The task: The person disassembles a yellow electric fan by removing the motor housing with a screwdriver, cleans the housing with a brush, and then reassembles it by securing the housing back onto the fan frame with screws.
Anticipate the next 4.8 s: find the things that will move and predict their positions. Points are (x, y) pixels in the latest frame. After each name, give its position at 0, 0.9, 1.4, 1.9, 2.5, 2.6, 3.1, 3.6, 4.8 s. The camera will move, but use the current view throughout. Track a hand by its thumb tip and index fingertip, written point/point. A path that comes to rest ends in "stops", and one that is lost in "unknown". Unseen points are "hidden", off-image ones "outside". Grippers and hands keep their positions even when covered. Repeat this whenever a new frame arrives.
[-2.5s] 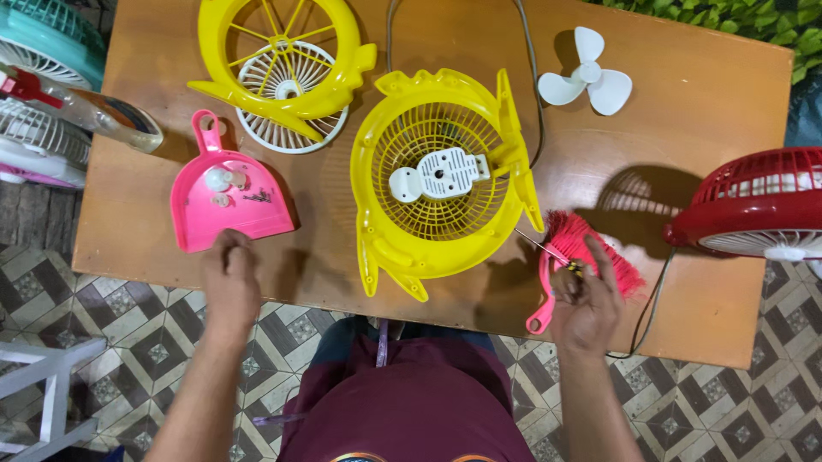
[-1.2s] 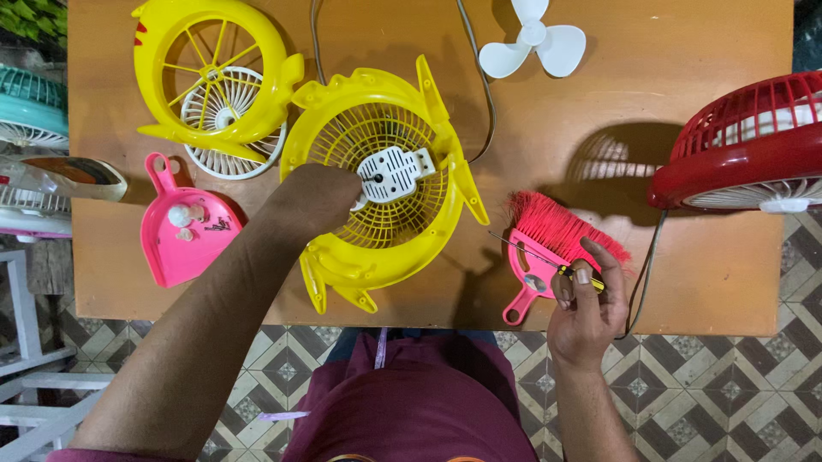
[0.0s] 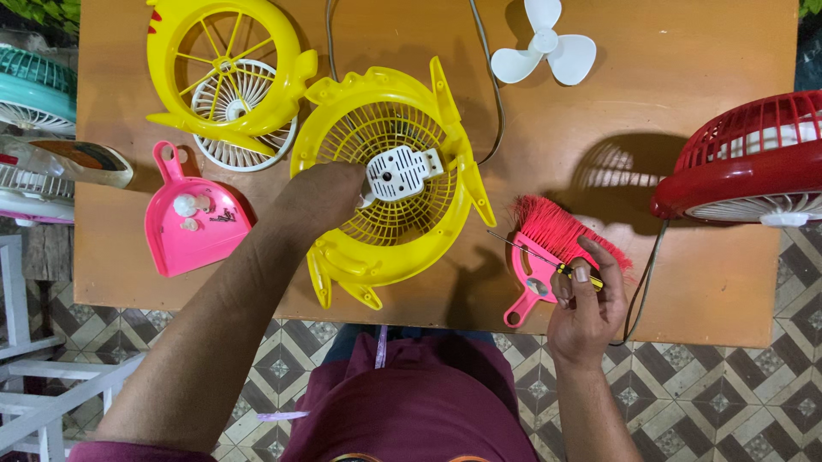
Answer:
left hand: (351, 199)/(354, 190) (351, 208)/(359, 196) (354, 207)/(356, 200) (353, 202)/(356, 187) (358, 201)/(359, 192) (360, 198)/(357, 192) (368, 179)/(362, 178) (361, 189)/(357, 181) (347, 207)/(363, 196)
right hand: (582, 270)/(583, 244) (575, 267)/(575, 242) (577, 269)/(578, 244) (576, 269)/(578, 244) (576, 268)/(578, 243) (576, 269)/(577, 244) (569, 268)/(568, 244) stops

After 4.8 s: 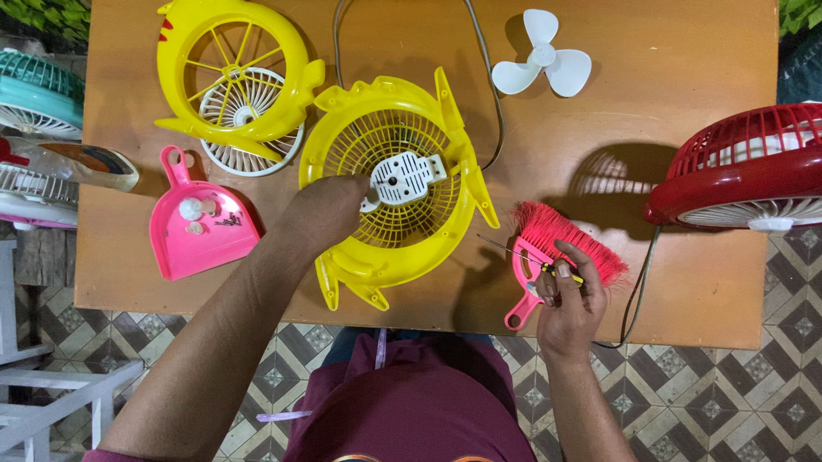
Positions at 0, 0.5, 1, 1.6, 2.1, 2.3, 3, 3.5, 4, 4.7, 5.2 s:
yellow and black screwdriver: (537, 262) (500, 173) (437, 159) (439, 166) (434, 179) (393, 209) (349, 214) (354, 215) (334, 224) hidden hidden
left hand: (346, 208)/(362, 198) (350, 219)/(361, 205) (349, 212)/(363, 202) (349, 213)/(356, 197) (326, 211)/(301, 182) (327, 250)/(322, 251) (327, 249)/(338, 255) stops
right hand: (562, 267)/(559, 247) (512, 185)/(514, 163) (452, 170)/(450, 150) (449, 173)/(448, 153) (442, 178)/(438, 164) (389, 209)/(387, 193) (355, 220)/(352, 201) (359, 217)/(360, 192) (338, 220)/(340, 160) (302, 237)/(279, 177) (302, 233)/(279, 189)

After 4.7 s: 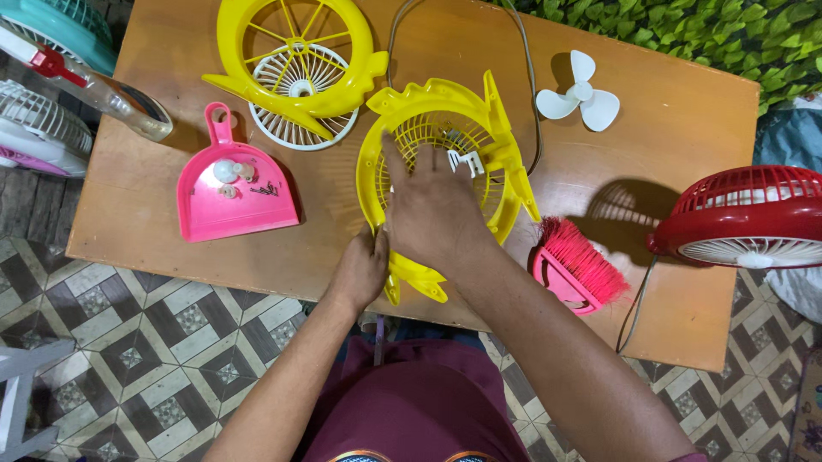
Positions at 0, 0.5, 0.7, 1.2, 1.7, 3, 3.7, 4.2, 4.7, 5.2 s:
yellow and black screwdriver: hidden hidden hidden hidden hidden (561, 231) (550, 236) (547, 238) (582, 176) (556, 189)
left hand: (385, 226)/(384, 232) (386, 225)/(381, 235) (385, 224)/(380, 236) (378, 212)/(369, 195) (375, 195)/(348, 142) (221, 229)/(216, 218) (267, 200)/(261, 190) (268, 212)/(256, 197) (257, 273)/(262, 274) (339, 277)/(330, 289)
right hand: (392, 202)/(391, 138) (398, 196)/(389, 150) (400, 202)/(409, 170) (403, 202)/(395, 140) (413, 209)/(410, 152) (584, 234)/(569, 218) (569, 242)/(549, 223) (563, 245)/(544, 229) (582, 188)/(584, 167) (558, 203)/(564, 182)

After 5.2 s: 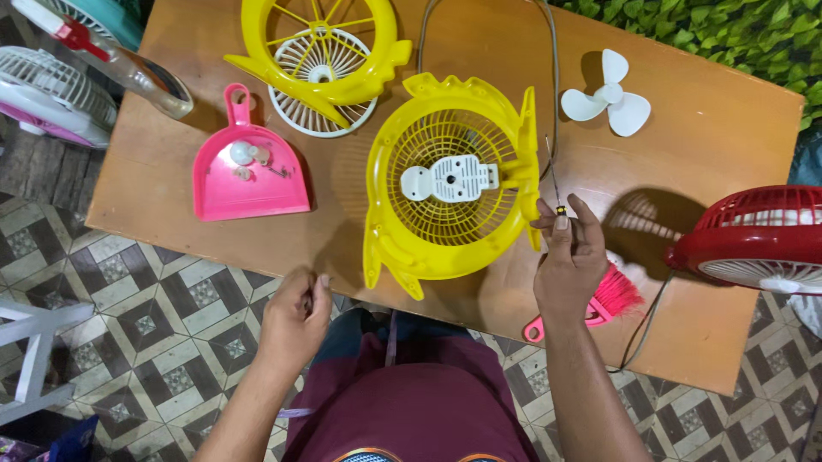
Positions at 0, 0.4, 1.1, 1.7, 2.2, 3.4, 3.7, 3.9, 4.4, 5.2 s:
yellow and black screwdriver: (559, 203) (575, 217) (593, 196) (544, 159) (536, 155) (453, 134) (451, 133) (449, 134) (442, 140) hidden
yellow fan frame with white motor housing: (450, 180) (450, 180) (450, 180) (450, 180) (450, 180) (424, 175) stops
left hand: (327, 279)/(317, 290) (432, 185)/(425, 179) (444, 152)/(441, 152) (414, 173)/(407, 153) (435, 178)/(438, 148) (371, 202)/(348, 206) (371, 200)/(349, 210) (371, 202)/(349, 210) (369, 202)/(348, 209) (367, 203)/(346, 202)
right hand: (559, 219)/(568, 196) (581, 234)/(585, 211) (602, 214)/(604, 192) (554, 174)/(557, 148) (545, 170)/(545, 149) (457, 135)/(458, 122) (451, 137)/(453, 120) (450, 136)/(452, 119) (443, 146)/(442, 117) (422, 140)/(403, 107)

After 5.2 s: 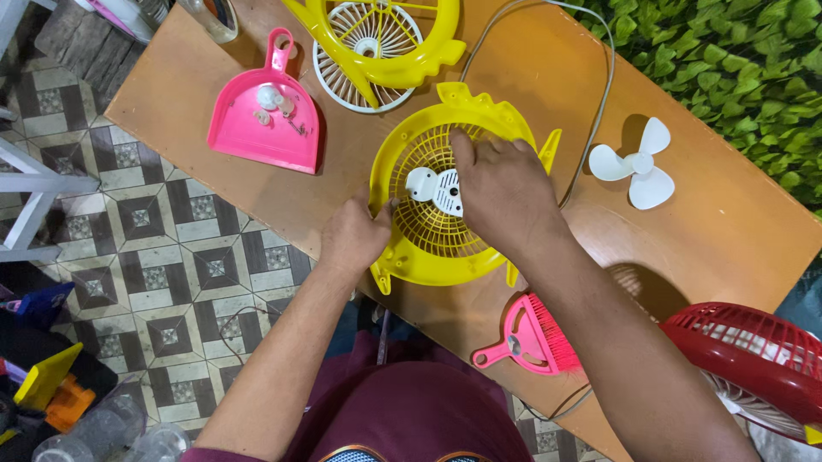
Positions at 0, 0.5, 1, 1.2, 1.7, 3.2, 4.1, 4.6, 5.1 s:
yellow and black screwdriver: hidden hidden hidden hidden hidden (571, 264) (549, 289) (598, 345) (583, 356)
left hand: (393, 204)/(374, 193) (394, 202)/(371, 191) (391, 200)/(368, 186) (392, 200)/(370, 189) (395, 201)/(369, 187) (295, 193)/(289, 177) (295, 164)/(288, 151) (393, 227)/(398, 214) (465, 221)/(481, 218)
right hand: (468, 175)/(463, 136) (482, 179)/(476, 131) (465, 169)/(473, 126) (475, 173)/(468, 143) (471, 180)/(481, 136) (581, 275)/(573, 254) (541, 302)/(553, 288) (604, 364)/(610, 360) (595, 373)/(599, 363)

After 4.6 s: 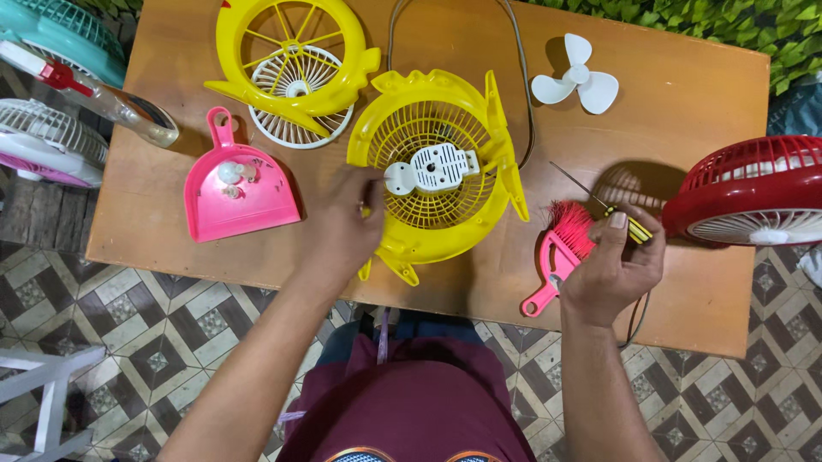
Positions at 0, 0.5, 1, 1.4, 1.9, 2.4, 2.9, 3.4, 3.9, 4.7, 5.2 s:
yellow and black screwdriver: (606, 207) (601, 227) (599, 217) (490, 178) (468, 177) (463, 184) hidden hidden hidden hidden hidden
yellow fan frame with white motor housing: (430, 168) (430, 168) (430, 168) (416, 166) (436, 175) (436, 176) (443, 179) stops
left hand: (378, 192)/(377, 179) (440, 170)/(452, 161) (475, 181)/(484, 145) (360, 204)/(335, 179) (385, 238)/(385, 242) (385, 239)/(383, 236) (388, 242)/(377, 219) stops
right hand: (620, 219)/(624, 213) (618, 235)/(618, 226) (617, 223)/(613, 216) (487, 181)/(494, 172) (466, 180)/(473, 173) (462, 192)/(465, 171) (450, 189)/(447, 155) (467, 197)/(474, 151) (455, 188)/(453, 140) (442, 190)/(455, 165) (452, 186)/(486, 135)

